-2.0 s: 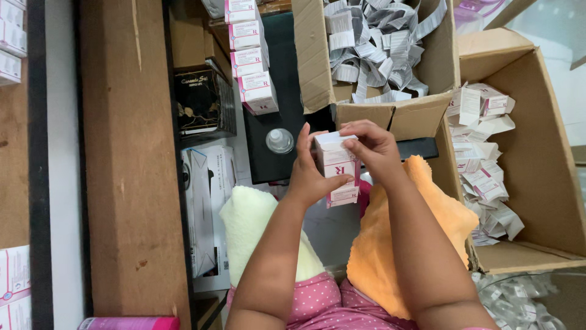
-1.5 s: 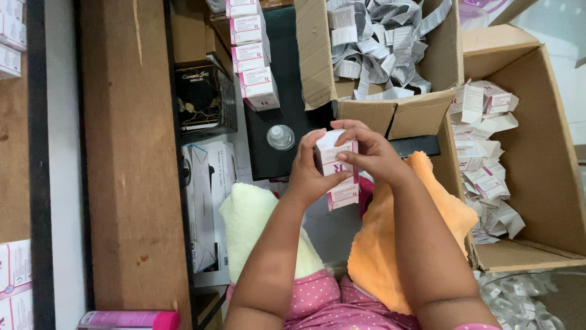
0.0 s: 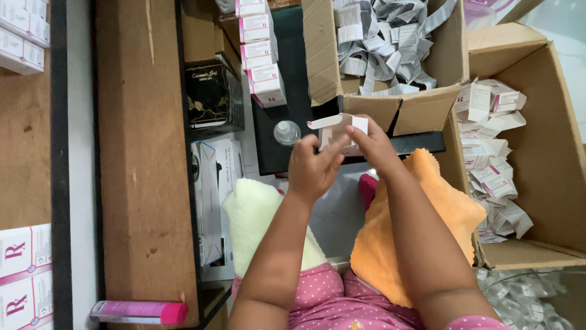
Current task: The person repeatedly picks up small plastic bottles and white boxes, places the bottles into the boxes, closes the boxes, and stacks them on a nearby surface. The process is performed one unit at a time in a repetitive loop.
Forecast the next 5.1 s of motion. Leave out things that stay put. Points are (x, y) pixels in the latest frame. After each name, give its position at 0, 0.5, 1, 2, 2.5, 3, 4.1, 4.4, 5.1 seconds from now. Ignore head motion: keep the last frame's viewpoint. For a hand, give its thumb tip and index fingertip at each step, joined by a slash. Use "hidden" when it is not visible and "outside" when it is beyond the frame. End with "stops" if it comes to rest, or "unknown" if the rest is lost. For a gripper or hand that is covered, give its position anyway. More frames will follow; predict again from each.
white and pink medicine box: (341, 135) (336, 136) (320, 133) (317, 129) stops
small clear plastic bottle: (287, 133) (287, 133) (287, 133) (267, 116) (264, 109) (253, 110) (267, 140) (322, 163) (353, 182)
folded paper leaflet: hidden hidden hidden hidden hidden hidden (410, 93) (405, 143) (389, 186)
left hand: (339, 158)/(341, 141) (343, 150)/(312, 119) (329, 154)/(315, 126) (283, 118)/(254, 112) (259, 112)/(249, 103) (233, 117)/(252, 99) (249, 154)/(282, 117) (324, 185)/(337, 147) (348, 212)/(338, 168)
right hand: (350, 128)/(347, 124) (360, 121)/(342, 121) (336, 133)/(337, 118) (398, 103)/(403, 94) (380, 79)/(393, 72) (403, 58)/(405, 45) (401, 118)/(437, 90) (395, 139)/(428, 142) (388, 179)/(381, 169)

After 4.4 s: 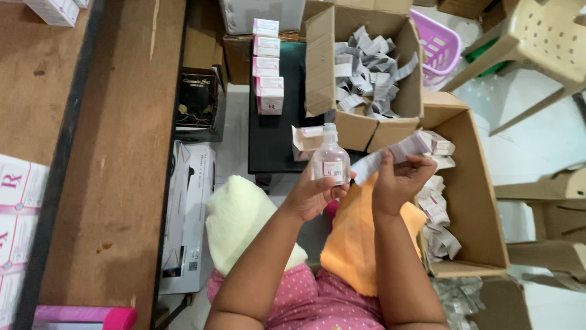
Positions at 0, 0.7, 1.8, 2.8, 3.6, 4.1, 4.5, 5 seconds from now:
small clear plastic bottle: (330, 161) (349, 184) (347, 187) (328, 158) (309, 133) (303, 131) (304, 132) hidden
folded paper leaflet: (392, 156) (379, 187) (335, 206) (344, 160) hidden hidden hidden hidden
left hand: (332, 177)/(340, 152) (349, 202)/(340, 169) (357, 202)/(332, 196) (303, 145)/(301, 137) (295, 147)/(291, 127) (292, 148)/(288, 126) (292, 147)/(288, 125) (288, 145)/(281, 127)
right hand: (385, 152)/(409, 156) (375, 185)/(370, 177) (360, 198)/(352, 182) (324, 169)/(335, 149) (301, 146)/(318, 118) (301, 151)/(312, 129) (302, 150)/(317, 127) (304, 144)/(310, 131)

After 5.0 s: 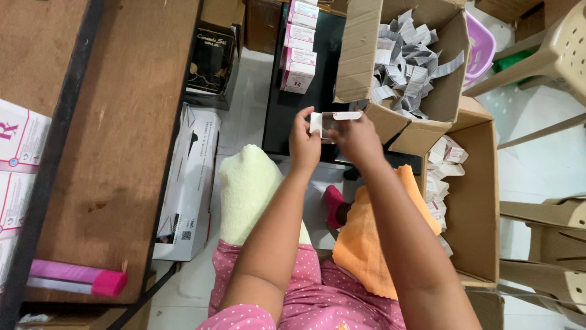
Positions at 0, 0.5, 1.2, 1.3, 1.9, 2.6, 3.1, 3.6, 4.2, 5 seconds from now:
white and pink medicine box: (331, 126) (328, 125) (337, 122) (338, 124) (333, 127) (330, 103) (341, 4) (332, 28) stops
folded paper leaflet: hidden hidden hidden hidden hidden hidden hidden hidden (413, 61) (316, 121)
left hand: (316, 131)/(312, 109) (316, 130)/(308, 112) (332, 139)/(328, 125) (331, 140)/(328, 126) (332, 136)/(314, 123) (301, 128)/(296, 123) (308, 130)/(304, 126) (318, 133)/(315, 131) (324, 136)/(321, 132) (292, 129)/(283, 129)
right hand: (331, 133)/(339, 120) (329, 136)/(325, 126) (348, 118)/(355, 113) (354, 118)/(367, 107) (340, 139)/(339, 127) (329, 111)/(341, 88) (335, 16)/outside (335, 30)/(340, 11) (407, 62)/(417, 47) (323, 138)/(332, 120)

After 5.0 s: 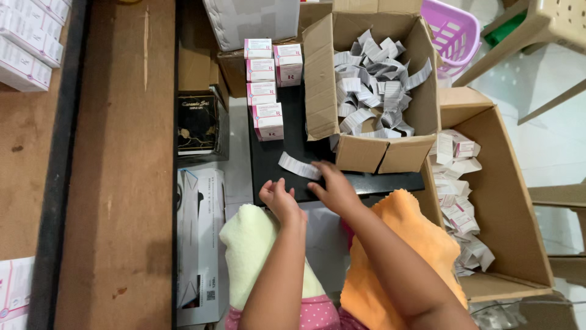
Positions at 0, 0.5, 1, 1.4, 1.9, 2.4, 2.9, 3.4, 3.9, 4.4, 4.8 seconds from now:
folded paper leaflet: (299, 167) (330, 167) stops
small clear plastic bottle: hidden hidden hidden hidden hidden hidden hidden outside (505, 285) (463, 262) (475, 264)
left hand: (280, 181)/(272, 181) (280, 184)/(265, 185) (294, 185)/(277, 181) (351, 191)/(339, 173) (489, 267)/(496, 242) (472, 290)/(483, 269) (475, 303)/(485, 282) (463, 285)/(466, 269) (521, 314)/(506, 275) (479, 265)/(460, 253) (490, 270)/(467, 253)
right hand: (309, 184)/(313, 163) (329, 187)/(336, 168) (415, 212)/(419, 203) (496, 298)/(503, 288) outside (415, 323)/(423, 324) (399, 321)/(404, 313) outside (511, 305)/(502, 277) (464, 246)/(476, 247) (462, 255)/(466, 258)

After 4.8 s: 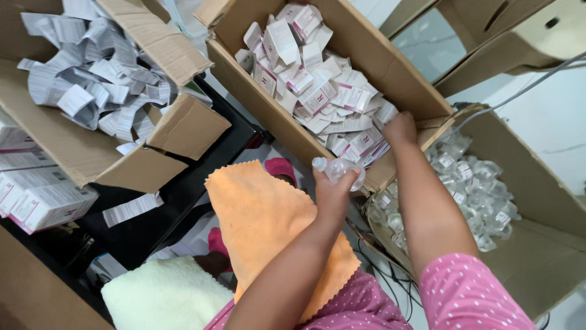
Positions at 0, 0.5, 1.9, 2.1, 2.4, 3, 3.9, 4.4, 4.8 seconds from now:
small clear plastic bottle: (340, 171) (342, 185) (299, 172) (266, 200) (101, 263) (130, 239) (110, 242) stops
white and pink medicine box: (385, 115) (382, 122) (370, 103) (371, 65) (109, 142) (129, 218) (104, 261) (87, 261) (86, 269)
left hand: (354, 169)/(334, 160) (369, 191)/(332, 167) (324, 175)/(293, 153) (285, 204)/(251, 181) (119, 244)/(85, 263) (148, 227)/(116, 239) (129, 271)/(82, 263) (87, 285)/(79, 254) (100, 284)/(86, 249)
right hand: (387, 122)/(395, 120) (430, 134)/(449, 113) (393, 108)/(383, 105) (397, 87)/(391, 73) (161, 190)/(151, 153) (162, 235)/(156, 208) (133, 255)/(127, 244) (150, 237)/(139, 223) (126, 281)/(108, 270)

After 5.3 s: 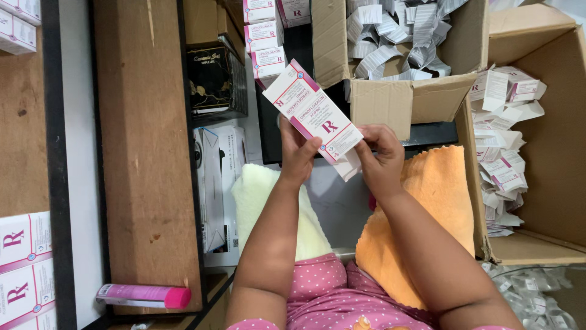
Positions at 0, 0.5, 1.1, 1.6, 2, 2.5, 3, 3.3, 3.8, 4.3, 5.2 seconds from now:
folded paper leaflet: (316, 112) (316, 112) (316, 112) (316, 112) (316, 112) (316, 112) (316, 112) (316, 103) (312, 105) (295, 99) hidden
small clear plastic bottle: (288, 116) (288, 116) (288, 116) (288, 116) (288, 116) (288, 116) (288, 116) (288, 116) (296, 104) (300, 115) (414, 225)
white and pink medicine box: (318, 119) (303, 112) (314, 112) (329, 129) (361, 149) (310, 150) (234, 129) (244, 124) (268, 111) (258, 111) (265, 142)
left hand: (317, 139)/(297, 103) (288, 122)/(291, 105) (309, 129)/(293, 101) (353, 151)/(308, 116) (358, 169)/(347, 152) (325, 162)/(298, 145) (261, 131)/(215, 134) (270, 129)/(228, 130) (291, 123)/(249, 111) (281, 122)/(241, 114) (426, 247)/(416, 190)
right hand: (355, 138)/(357, 134) (331, 166)/(354, 127) (333, 156)/(360, 118) (370, 143)/(367, 107) (354, 137)/(348, 117) (320, 176)/(326, 153) (321, 149)/(340, 118) (315, 114)/(342, 93) (298, 118)/(305, 91) (304, 128)/(303, 98) (431, 235)/(456, 199)

